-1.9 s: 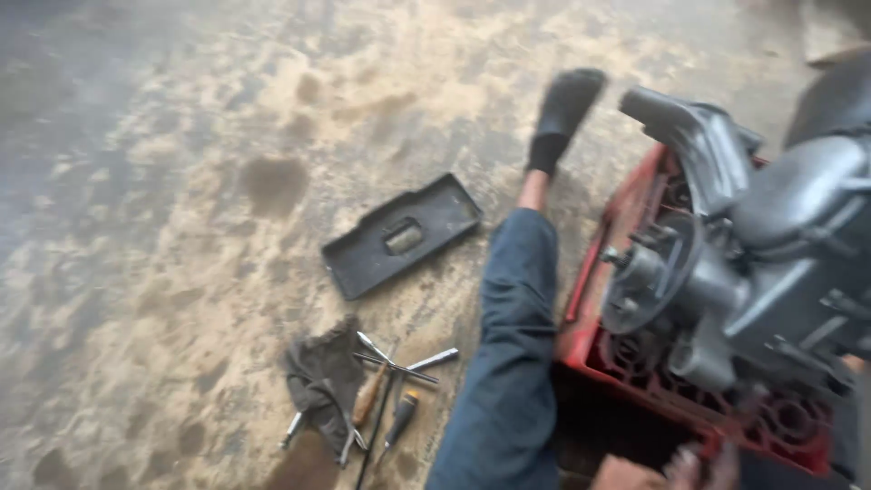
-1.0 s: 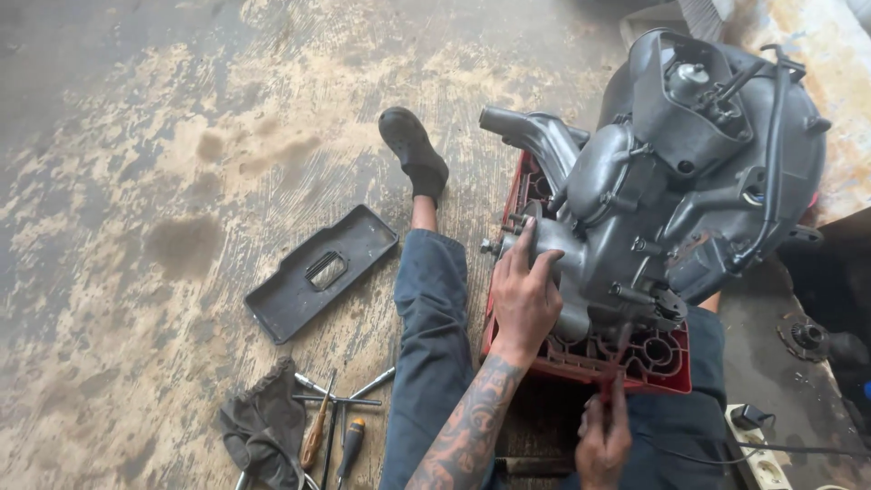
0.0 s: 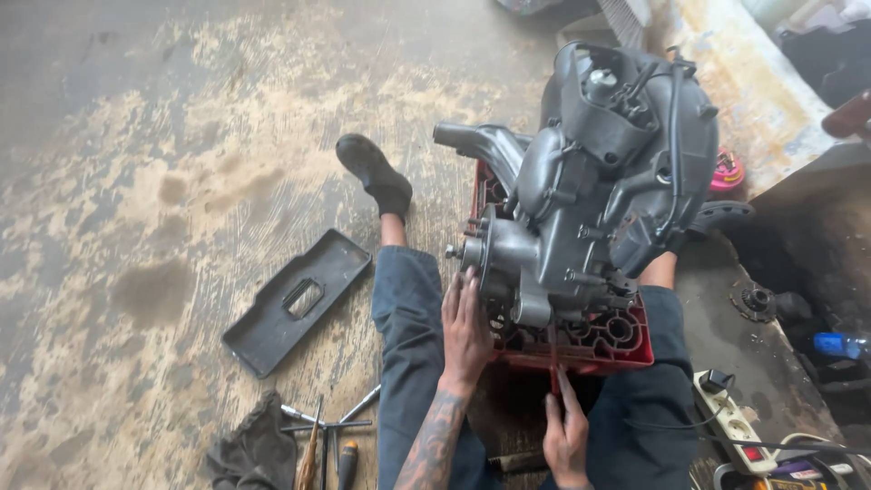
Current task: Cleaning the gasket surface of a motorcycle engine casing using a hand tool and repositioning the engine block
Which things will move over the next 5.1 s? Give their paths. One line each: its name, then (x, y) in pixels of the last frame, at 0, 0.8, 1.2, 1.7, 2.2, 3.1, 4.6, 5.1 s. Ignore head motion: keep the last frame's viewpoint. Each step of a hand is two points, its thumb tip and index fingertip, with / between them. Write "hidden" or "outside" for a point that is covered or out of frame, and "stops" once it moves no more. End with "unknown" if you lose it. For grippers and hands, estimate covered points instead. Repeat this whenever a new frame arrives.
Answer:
red-handled brush: (554, 358) (562, 354) (570, 340) (571, 342) (571, 344) (579, 348) (574, 272) (543, 320)
left hand: (482, 310)/(476, 279) (451, 327)/(449, 298) (464, 278)/(465, 263) (459, 275)/(465, 272) (460, 300)/(462, 291) (466, 317)/(467, 291) unknown
right hand: (552, 395)/(562, 366) (557, 386)/(566, 357) (564, 380)/(572, 351) (567, 378)/(574, 350) (564, 381)/(571, 352) (574, 357)/(588, 334) (576, 298)/(576, 269) (558, 336)/(556, 315)

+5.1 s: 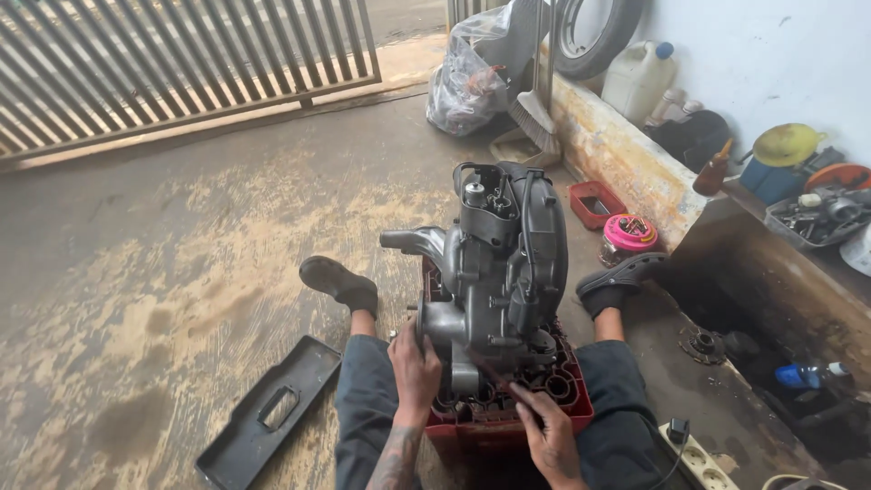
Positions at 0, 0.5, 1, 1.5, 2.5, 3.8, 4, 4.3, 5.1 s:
red-handled brush: (509, 388) (500, 386) (528, 377) (512, 401) (501, 369) (507, 365) (491, 372) (508, 371) (495, 377)
left hand: (428, 340)/(421, 312) (423, 339)/(421, 318) (424, 355)/(418, 317) (407, 347)/(417, 296) (418, 319)/(417, 296) (431, 320)/(424, 288) (433, 323)/(425, 289) (432, 308)/(432, 285) (436, 278)/(445, 271)
right hand: (526, 403)/(520, 380) (520, 412)/(513, 392) (544, 413)/(542, 394) (531, 430)/(530, 410) (521, 403)/(519, 384) (533, 396)/(533, 377) (531, 399)/(529, 382) (539, 399)/(539, 385) (525, 401)/(523, 385)

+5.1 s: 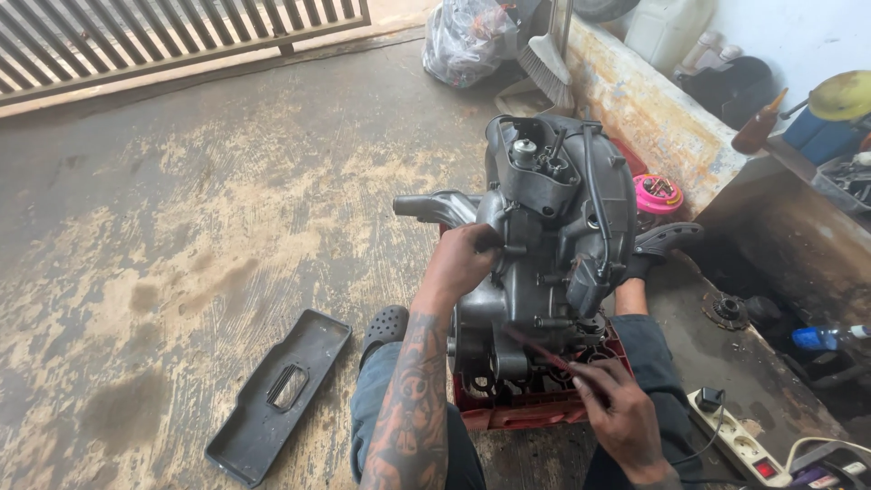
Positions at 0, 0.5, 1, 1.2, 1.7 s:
red-handled brush: (548, 355) (547, 358) (564, 347) (559, 348) (540, 356)
left hand: (493, 254)/(501, 245) (507, 231)/(509, 204) (524, 212)/(515, 199) stops

